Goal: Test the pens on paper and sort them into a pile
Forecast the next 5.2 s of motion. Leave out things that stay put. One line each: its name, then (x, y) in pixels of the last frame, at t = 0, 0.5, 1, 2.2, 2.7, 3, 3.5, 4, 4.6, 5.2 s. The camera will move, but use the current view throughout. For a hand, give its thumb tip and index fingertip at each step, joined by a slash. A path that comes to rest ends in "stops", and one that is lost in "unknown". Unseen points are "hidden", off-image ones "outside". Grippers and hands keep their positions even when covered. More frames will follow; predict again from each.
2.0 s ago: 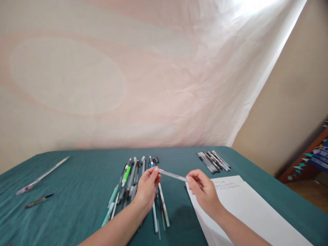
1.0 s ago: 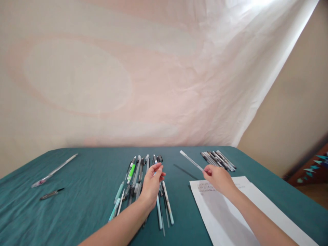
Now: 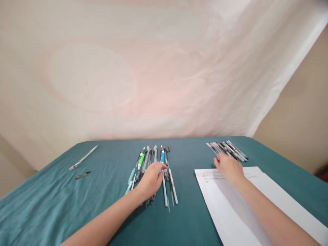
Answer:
white and pale blue pen: (173, 186) (172, 185) (179, 183) (169, 184) (170, 184) (170, 185) (170, 185) (170, 182) (175, 175) (174, 175)
thin ink refill: (171, 190) (171, 192) hidden hidden (144, 164) (143, 163) (148, 167) (158, 171) hidden hidden
left hand: (164, 172)/(169, 170) (160, 184)/(167, 183) (158, 185)/(167, 184) (163, 181)/(163, 182) (139, 160)/(141, 162) (135, 158)/(136, 160) (142, 161)/(143, 163) (156, 173)/(159, 174) (165, 183)/(167, 183) (169, 181)/(166, 180)
right hand: (216, 159)/(219, 161) (170, 188)/(172, 174) (180, 184)/(177, 175) (167, 189)/(164, 185) (168, 187)/(164, 187) (169, 188)/(164, 191) (168, 189)/(164, 191) (168, 185)/(165, 187) (173, 178)/(171, 178) (174, 178)/(171, 177)

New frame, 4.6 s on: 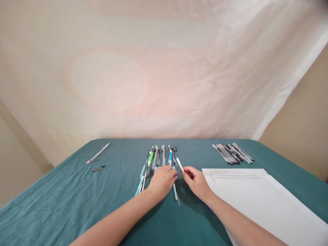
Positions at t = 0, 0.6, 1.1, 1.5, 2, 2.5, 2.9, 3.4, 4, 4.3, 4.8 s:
left hand: (177, 178)/(178, 178) (180, 176)/(176, 176) (181, 175)/(177, 175) (181, 178)/(179, 177) (175, 164)/(178, 163) (170, 156)/(170, 155) (169, 157)/(169, 155) (170, 157)/(171, 157) (173, 159)/(175, 161) (174, 159)/(176, 162) (172, 159)/(175, 158)

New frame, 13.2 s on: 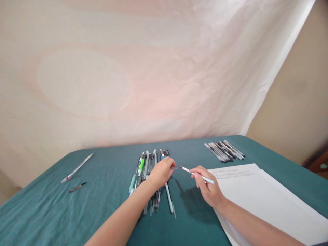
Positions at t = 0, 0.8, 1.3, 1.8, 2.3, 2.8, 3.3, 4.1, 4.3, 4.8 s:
white and pale blue pen: (198, 176) (198, 175) (199, 174) (189, 166) (207, 154) (212, 151) (210, 151) stops
black grip pen: hidden hidden hidden hidden (165, 157) (165, 157) (165, 157) (164, 159) (164, 160) (171, 168)
clear pen cap: (174, 168) (180, 172) (184, 174) (178, 165) (195, 149) (205, 145) (203, 145) hidden hidden hidden
left hand: (173, 170)/(175, 168) (179, 174)/(181, 173) (180, 177)/(183, 176) (173, 167)/(176, 167) (174, 170)/(176, 168) (178, 174)/(178, 175) (177, 175)/(177, 175) (155, 156)/(154, 154) stops
right hand: (196, 175)/(190, 172) (197, 173)/(190, 173) (197, 171)/(191, 173) (198, 166)/(197, 168) (216, 159)/(216, 161) (218, 158)/(221, 159) (218, 158)/(219, 159) (165, 160)/(166, 157) (166, 163)/(167, 157) (173, 170)/(174, 166)

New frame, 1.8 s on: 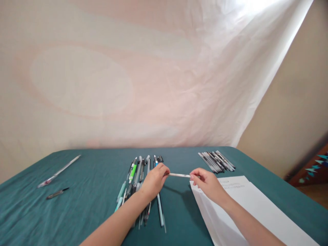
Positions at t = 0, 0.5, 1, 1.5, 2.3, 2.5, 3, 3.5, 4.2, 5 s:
white and pale blue pen: (183, 176) (201, 164) (205, 161) (203, 161) (199, 162) stops
black grip pen: hidden (159, 165) (159, 165) (159, 165) (158, 166) (158, 167) (165, 176) (170, 182) (170, 179) (169, 179)
black ink refill: hidden hidden hidden hidden hidden hidden hidden hidden (172, 175) (186, 152)
clear pen cap: (172, 174) (190, 158) (199, 155) (198, 154) hidden hidden hidden hidden hidden hidden
left hand: (167, 175)/(170, 175) (168, 179)/(170, 176) (171, 183)/(171, 185) (170, 184)/(171, 185) (149, 163)/(148, 161) (149, 163)/(148, 161) (151, 162)/(150, 161) (158, 163)/(159, 165) (167, 170)/(165, 169) (177, 178)/(179, 175)
right hand: (193, 176)/(191, 178) (209, 169)/(209, 172) (211, 169)/(214, 170) (211, 168)/(211, 170) (159, 168)/(160, 164) (160, 170)/(161, 164) (167, 179)/(167, 174) (174, 186)/(175, 190) (170, 179)/(174, 183) (183, 155)/(180, 158)

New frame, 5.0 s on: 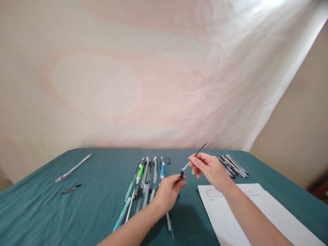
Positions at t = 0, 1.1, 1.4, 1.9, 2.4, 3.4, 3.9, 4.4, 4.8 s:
black ink refill: (195, 155) (185, 169) (184, 169) (184, 170) (187, 168) hidden hidden hidden hidden
small silver pen tip: hidden hidden hidden (168, 163) (193, 161) (186, 171) stops
left hand: (185, 182)/(188, 179) (183, 184)/(188, 182) (183, 184)/(188, 183) (183, 185)/(187, 184) (183, 186)/(188, 184) (183, 186)/(187, 186) stops
right hand: (193, 158)/(189, 161) (191, 158)/(187, 164) (175, 164)/(173, 162) (169, 164)/(169, 165) (193, 162)/(190, 159) (188, 172)/(183, 168) (186, 173)/(186, 172) stops

